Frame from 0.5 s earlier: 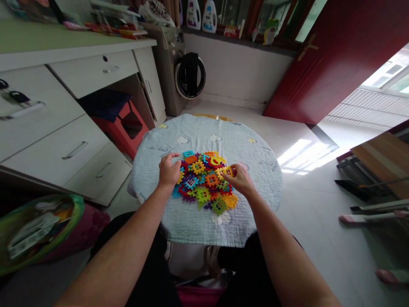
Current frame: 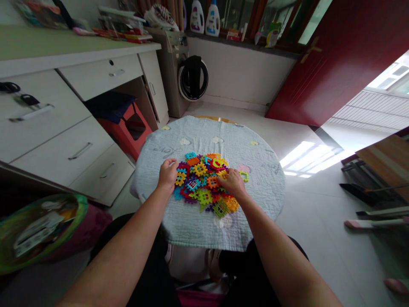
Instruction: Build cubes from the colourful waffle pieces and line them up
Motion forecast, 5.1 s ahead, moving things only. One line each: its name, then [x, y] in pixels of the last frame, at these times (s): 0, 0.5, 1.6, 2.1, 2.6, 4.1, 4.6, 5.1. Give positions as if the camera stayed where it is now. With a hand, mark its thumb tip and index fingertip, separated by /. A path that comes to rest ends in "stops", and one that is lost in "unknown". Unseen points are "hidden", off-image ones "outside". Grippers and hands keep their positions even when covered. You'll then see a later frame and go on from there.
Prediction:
small yellow waffle piece: [222, 175] [251, 167] [254, 160] [260, 158] stops
left hand: [178, 162]/[177, 161] [183, 160]/[181, 159] [184, 160]/[178, 155] stops
right hand: [217, 177]/[225, 174] [249, 173]/[250, 164] [252, 165]/[253, 158] [260, 163]/[260, 156] [261, 164]/[259, 157] [248, 187]/[244, 181] [223, 194]/[224, 176] [225, 187]/[223, 179]

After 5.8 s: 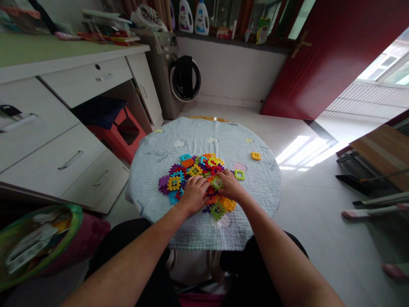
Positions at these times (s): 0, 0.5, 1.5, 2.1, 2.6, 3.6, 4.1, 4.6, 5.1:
small green waffle piece: [240, 175] [240, 175] [240, 175] [240, 175] [243, 173] [240, 174] [239, 174] [245, 160] [241, 153]
left hand: [210, 197]/[212, 185] [202, 184]/[206, 179] [188, 174]/[189, 168] [188, 174]/[188, 168] [188, 173]/[189, 167] [189, 173]/[189, 168] [188, 172]/[187, 166] [187, 170]/[186, 164] [186, 169]/[185, 163]
right hand: [220, 189]/[215, 176] [227, 189]/[216, 177] [221, 192]/[216, 179] [217, 191]/[213, 176] [242, 179]/[244, 169] [241, 181]/[240, 169] [241, 181]/[239, 171] [245, 166]/[245, 158] [243, 159]/[241, 151]

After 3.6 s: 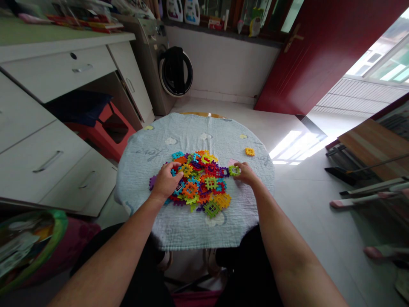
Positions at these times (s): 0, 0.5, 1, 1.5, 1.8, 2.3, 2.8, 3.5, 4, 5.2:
small green waffle piece: [235, 171] [234, 171] [239, 156] [235, 149] stops
small red waffle piece: [212, 169] [212, 169] [212, 169] [212, 169] [212, 169] [212, 169] [212, 169] [214, 171] [221, 176] [235, 173]
left hand: [181, 172]/[181, 166] [180, 171]/[179, 164] [179, 168]/[177, 162] [178, 167]/[177, 162] [179, 168]/[178, 162] [178, 168]/[177, 162] [179, 168]/[178, 161] [180, 169]/[180, 162] [180, 169]/[180, 162] [174, 169]/[171, 164]
right hand: [235, 177]/[234, 165] [235, 177]/[234, 168] [239, 162]/[239, 154] [237, 155]/[235, 147] [240, 155]/[236, 144] [237, 155]/[235, 147] [215, 161]/[215, 153] [213, 171]/[212, 170] [227, 176]/[224, 173] [238, 176]/[237, 173]

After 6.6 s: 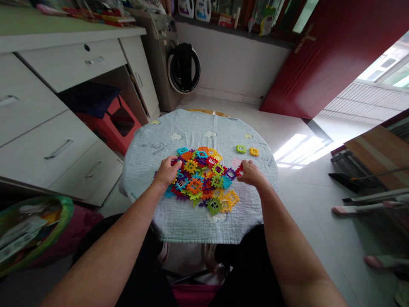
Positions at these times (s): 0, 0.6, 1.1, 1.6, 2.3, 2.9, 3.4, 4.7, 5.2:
small red waffle piece: [240, 171] [242, 171] [241, 171] [229, 150] [225, 145] stops
left hand: [181, 162]/[179, 159] [181, 162]/[179, 159] [183, 162]/[180, 159] [183, 162]/[180, 158] [184, 162]/[181, 158] [183, 162]/[181, 158] [188, 172]/[189, 166] [183, 169]/[188, 169] [172, 158]/[176, 153]
right hand: [238, 179]/[240, 169] [238, 176]/[242, 171] [240, 175]/[243, 172] [229, 156]/[229, 148] [226, 150]/[225, 146] [199, 145]/[200, 140] [204, 164]/[204, 161] [214, 160]/[212, 158] [203, 158]/[197, 153]

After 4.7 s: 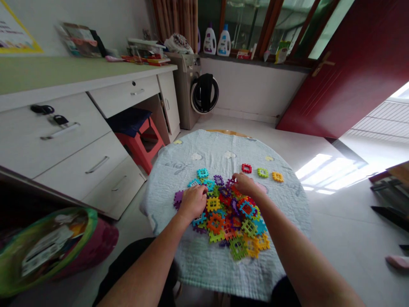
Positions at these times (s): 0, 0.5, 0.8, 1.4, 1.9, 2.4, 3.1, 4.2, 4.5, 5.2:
small purple waffle piece: [219, 180] [219, 180] [218, 179] [231, 179] [224, 190] [226, 174] [229, 166] stops
small light blue waffle piece: [203, 173] [203, 173] [203, 173] [203, 173] [203, 173] [203, 173] [203, 173] [201, 172] [208, 167] [206, 182]
left hand: [204, 194]/[209, 193] [195, 181]/[199, 176] [196, 181]/[199, 176] [199, 183]/[201, 177] [201, 183]/[202, 178] [202, 182]/[202, 177] [203, 182]/[202, 177] [184, 175]/[181, 172] [194, 185]/[196, 177] [189, 188]/[192, 181]
right hand: [235, 185]/[232, 181] [223, 182]/[217, 174] [221, 185]/[215, 177] [232, 187]/[223, 176] [230, 197]/[218, 188] [228, 182]/[225, 172] [230, 171]/[230, 164] [205, 176]/[199, 168] [207, 173]/[207, 163] [206, 189]/[207, 181]

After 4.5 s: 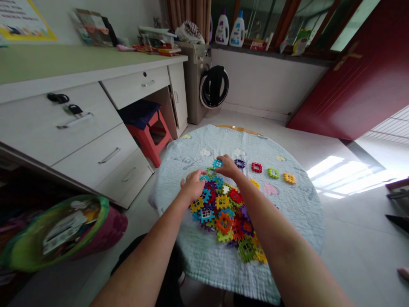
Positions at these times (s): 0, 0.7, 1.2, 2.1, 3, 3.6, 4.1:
small light blue waffle piece: [217, 164] [215, 179] [217, 174] [223, 160] stops
left hand: [204, 182]/[206, 174] [199, 184]/[201, 177] [201, 183]/[204, 175] [210, 186]/[207, 177] [213, 192]/[210, 184] [205, 197]/[208, 186] [197, 193]/[201, 185]
right hand: [216, 170]/[216, 160] [215, 186]/[217, 178] [218, 180]/[218, 171] [223, 166]/[223, 158] [237, 191]/[235, 180] [241, 225]/[233, 210] [240, 213]/[234, 204]

